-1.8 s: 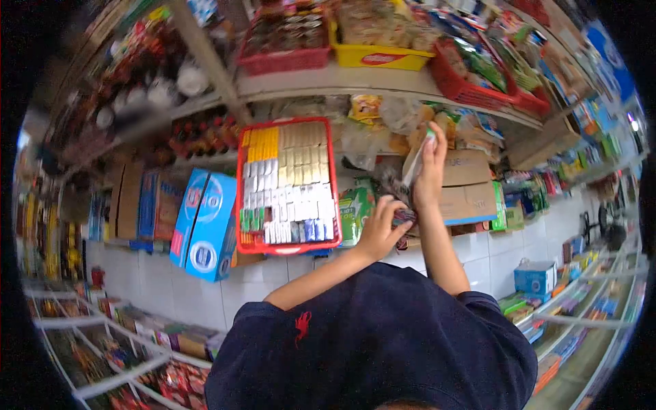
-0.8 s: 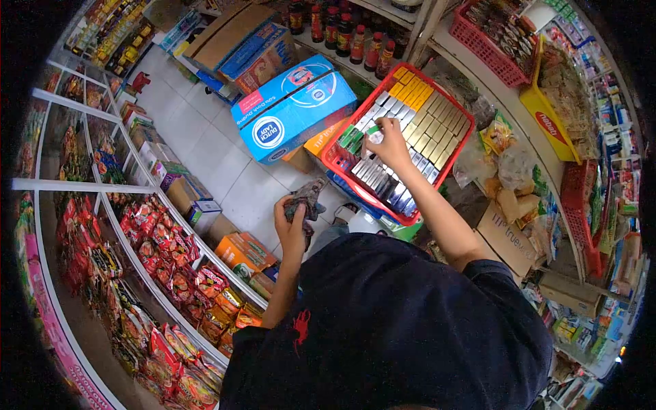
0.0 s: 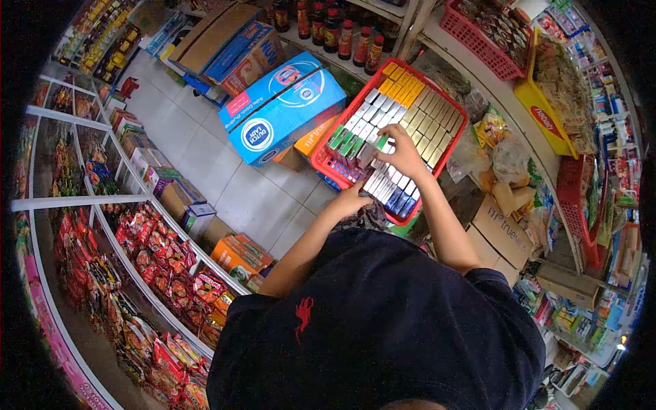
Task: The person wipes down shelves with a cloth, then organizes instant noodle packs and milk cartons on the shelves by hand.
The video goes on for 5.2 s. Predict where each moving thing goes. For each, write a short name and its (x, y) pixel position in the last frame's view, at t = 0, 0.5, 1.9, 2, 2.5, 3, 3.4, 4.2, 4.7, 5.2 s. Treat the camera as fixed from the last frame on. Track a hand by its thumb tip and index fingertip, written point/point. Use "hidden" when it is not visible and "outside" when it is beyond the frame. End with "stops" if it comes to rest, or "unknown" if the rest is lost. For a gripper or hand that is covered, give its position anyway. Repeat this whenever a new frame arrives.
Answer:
dark patterned cloth: (369, 214) (369, 213) (400, 184) (414, 195) (464, 247) (423, 207) (410, 202) (442, 141) (399, 226) (432, 252)
small green and white pack: (373, 150) (379, 152) (359, 152) stops
left hand: (370, 201)/(367, 183) (367, 198)/(352, 173) (393, 166)/(397, 169) (413, 181)/(412, 177) (413, 226)/(428, 202) (405, 222)/(423, 203) (406, 220)/(422, 203) (401, 222)/(420, 202) (409, 221)/(422, 203) (408, 223)/(422, 206)
right hand: (378, 155)/(382, 136) (383, 159)/(387, 140) (394, 201)/(407, 168) (409, 211)/(423, 182) (459, 249)/(475, 242) (417, 212)/(431, 201) (408, 198)/(419, 186) (439, 142)/(446, 133) (394, 224)/(392, 214) (435, 246)/(436, 235)

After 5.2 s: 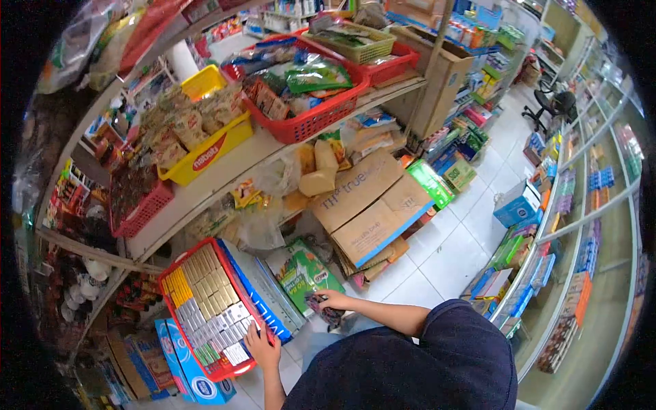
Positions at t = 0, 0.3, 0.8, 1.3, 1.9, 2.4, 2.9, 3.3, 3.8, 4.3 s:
dark patterned cloth: (326, 309) (331, 315) (275, 341) (263, 403) outside outside hidden outside outside hidden
left hand: (276, 338)/(263, 322) (276, 339)/(261, 325) (292, 343)/(262, 328) (271, 403)/(253, 405) outside unknown
right hand: (318, 308)/(313, 298) (326, 316)/(323, 303) (291, 346)/(281, 334) (276, 380)/(271, 379) outside outside unknown

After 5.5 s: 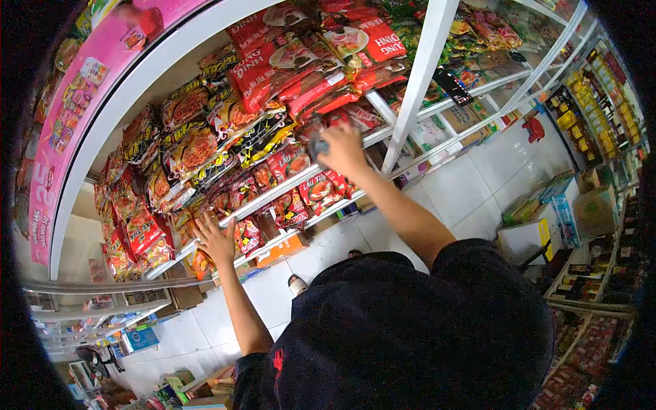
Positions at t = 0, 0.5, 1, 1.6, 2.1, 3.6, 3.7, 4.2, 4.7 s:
dark patterned cloth: (319, 146) (315, 147) (311, 153) (310, 153) (310, 151) (148, 254) (92, 281) (44, 153) (116, 34)
left hand: (232, 220)/(204, 213) (233, 220)/(204, 213) (244, 212)/(218, 201) (280, 203)/(260, 181) (276, 206)/(260, 182) (153, 257)/(142, 258) (96, 289)/(89, 292) unknown
right hand: (321, 154)/(324, 138) (316, 156)/(318, 142) (306, 158)/(310, 145) (308, 155)/(310, 143) (308, 155)/(307, 143) (328, 20)/(317, 12) outside outside outside

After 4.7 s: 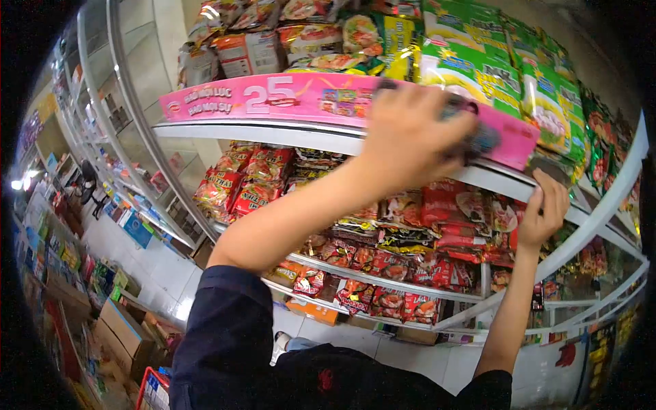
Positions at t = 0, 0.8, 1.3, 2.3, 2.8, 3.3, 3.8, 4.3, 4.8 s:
dark patterned cloth: (461, 125) (293, 89) (313, 97) (240, 90) (242, 92) (323, 105) (343, 121) (315, 112) (316, 106)
left hand: (450, 155)/(468, 118) (293, 98)/(277, 75) (306, 109)/(299, 77) (240, 92)/(223, 78) (241, 95)/(226, 80) (322, 122)/(312, 84) (306, 134)/(327, 103) (227, 96)/(223, 75) (224, 97)/(221, 76)
right hand: (539, 184)/(538, 174) (536, 182)/(533, 175) (538, 284)/(542, 286) (504, 291)/(510, 289) (507, 293)/(513, 290) (543, 285)/(544, 283) (329, 131)/(336, 96) (322, 123)/(323, 98) (321, 119)/(328, 91)

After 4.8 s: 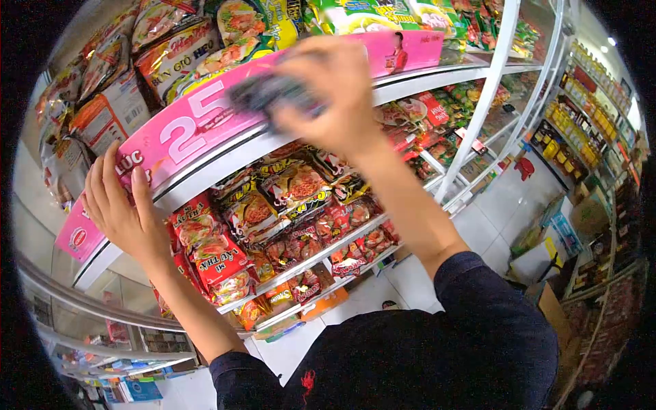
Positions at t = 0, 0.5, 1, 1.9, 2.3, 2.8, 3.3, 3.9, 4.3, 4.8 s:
dark patterned cloth: (272, 96) (303, 83) (146, 145) (353, 73) (95, 192) (361, 155) (331, 257) (391, 206) (415, 183) (391, 198)
left hand: (135, 166)/(114, 145) (325, 121)/(298, 63) (147, 155)/(112, 160) (344, 93)/(344, 67) (100, 199)/(84, 205) (373, 185)/(378, 161) (325, 263)/(322, 249) (465, 232)/(460, 215) (561, 308)/(565, 301) (343, 237)/(327, 228)
right hand: (281, 107)/(283, 71) (295, 120)/(298, 61) (478, 151)/(478, 146) (446, 158)/(447, 153) (448, 157)/(448, 155) (485, 287)/(472, 278) outside (391, 217)/(387, 199) (419, 194)/(415, 176) (401, 201)/(393, 190)

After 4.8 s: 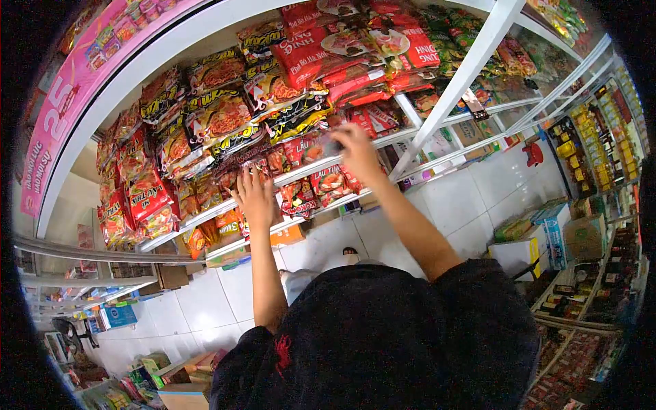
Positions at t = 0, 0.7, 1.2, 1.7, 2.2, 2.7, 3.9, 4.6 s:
dark patterned cloth: (331, 145) (389, 122) (386, 122) (360, 128) (327, 149) (293, 164) (287, 158) (295, 159)
left hand: (269, 181)/(253, 169) (270, 185)/(255, 170) (271, 186)/(256, 174) (269, 187)/(255, 175) (270, 187)/(256, 175) (272, 190)/(256, 174) (236, 201)/(208, 182) (235, 201)/(208, 184)
right hand: (346, 150)/(335, 134) (385, 125)/(390, 114) (383, 124)/(384, 114) (360, 134)/(358, 118) (328, 156)/(326, 139) (294, 172)/(292, 156) (283, 167)/(290, 147) (291, 165)/(295, 151)

